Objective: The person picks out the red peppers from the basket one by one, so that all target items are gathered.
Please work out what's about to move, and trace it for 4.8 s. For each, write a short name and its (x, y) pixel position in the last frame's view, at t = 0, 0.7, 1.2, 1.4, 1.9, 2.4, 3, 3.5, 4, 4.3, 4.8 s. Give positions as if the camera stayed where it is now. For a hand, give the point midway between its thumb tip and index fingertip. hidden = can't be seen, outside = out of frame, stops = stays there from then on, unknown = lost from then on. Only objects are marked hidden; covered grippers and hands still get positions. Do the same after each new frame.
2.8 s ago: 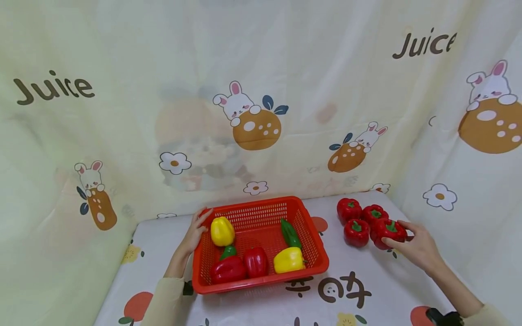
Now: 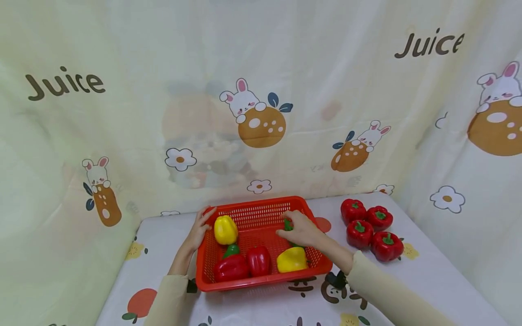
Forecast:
red bell pepper: (259, 262) (259, 262) (259, 267) (259, 268) (260, 266) (261, 250) (276, 236) (307, 224) (357, 228) (364, 238) (369, 251)
right hand: (287, 222) (264, 240) (261, 249) (261, 249) (262, 247) (265, 240) (280, 229) (311, 220) (359, 224) (366, 237) (371, 249)

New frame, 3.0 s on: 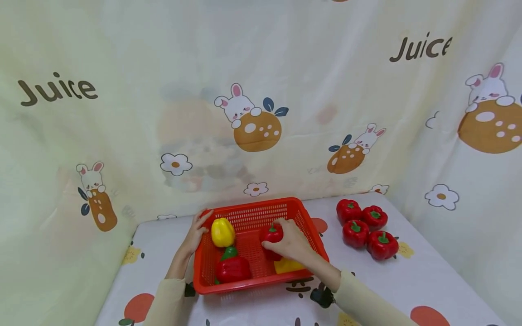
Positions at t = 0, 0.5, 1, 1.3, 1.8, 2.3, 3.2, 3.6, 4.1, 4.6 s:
red bell pepper: (272, 239) (303, 228) (353, 232) (360, 241) (365, 254) (365, 257) (363, 258) stops
right hand: (277, 232) (307, 223) (355, 227) (362, 239) (367, 250) (366, 253) (363, 243) (351, 230) (312, 225) (265, 240)

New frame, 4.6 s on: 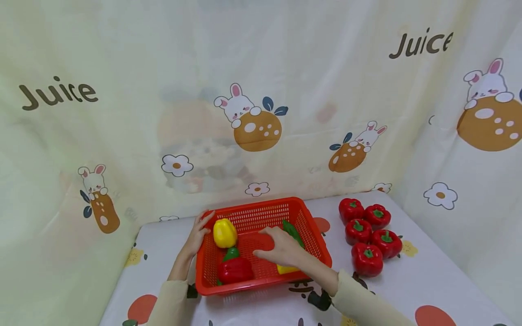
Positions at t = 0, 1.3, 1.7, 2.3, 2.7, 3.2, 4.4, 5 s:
red bell pepper: (235, 271) (229, 268) (233, 263) (240, 249) (249, 245) (257, 245) (276, 235) (298, 229)
right hand: (266, 240) (236, 266) (238, 260) (244, 244) (252, 241) (259, 236) (281, 227) (305, 218)

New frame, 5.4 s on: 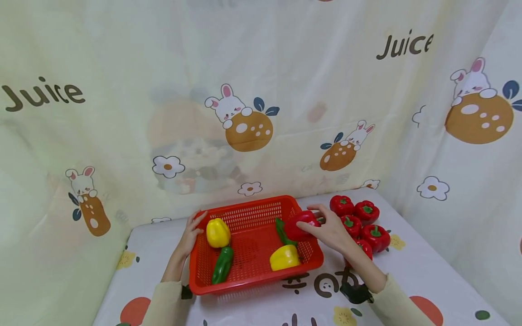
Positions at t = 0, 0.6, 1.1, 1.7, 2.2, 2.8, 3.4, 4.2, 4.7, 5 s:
red bell pepper: (303, 225) (341, 225) (377, 231) (398, 250) (392, 259) (387, 261) (391, 263) stops
right hand: (311, 214) (347, 213) (378, 223) (396, 241) (391, 251) (387, 255) (390, 257) (393, 253) (396, 250) (398, 246)

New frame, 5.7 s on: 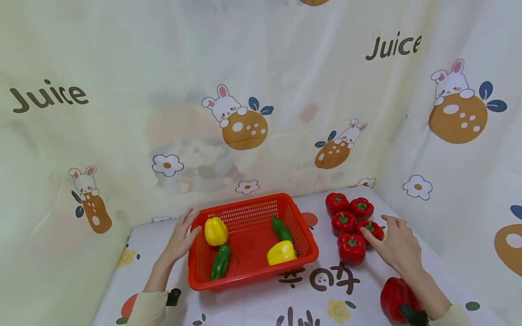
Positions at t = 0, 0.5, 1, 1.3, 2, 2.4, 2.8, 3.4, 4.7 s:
red bell pepper: (398, 299) (398, 299) (398, 299) (398, 299) (398, 299) (398, 299) (398, 299) (398, 268) (379, 249)
right hand: (376, 223) (380, 222) (379, 217) (380, 218) (378, 213) (381, 217) (395, 250) (403, 269) (394, 251)

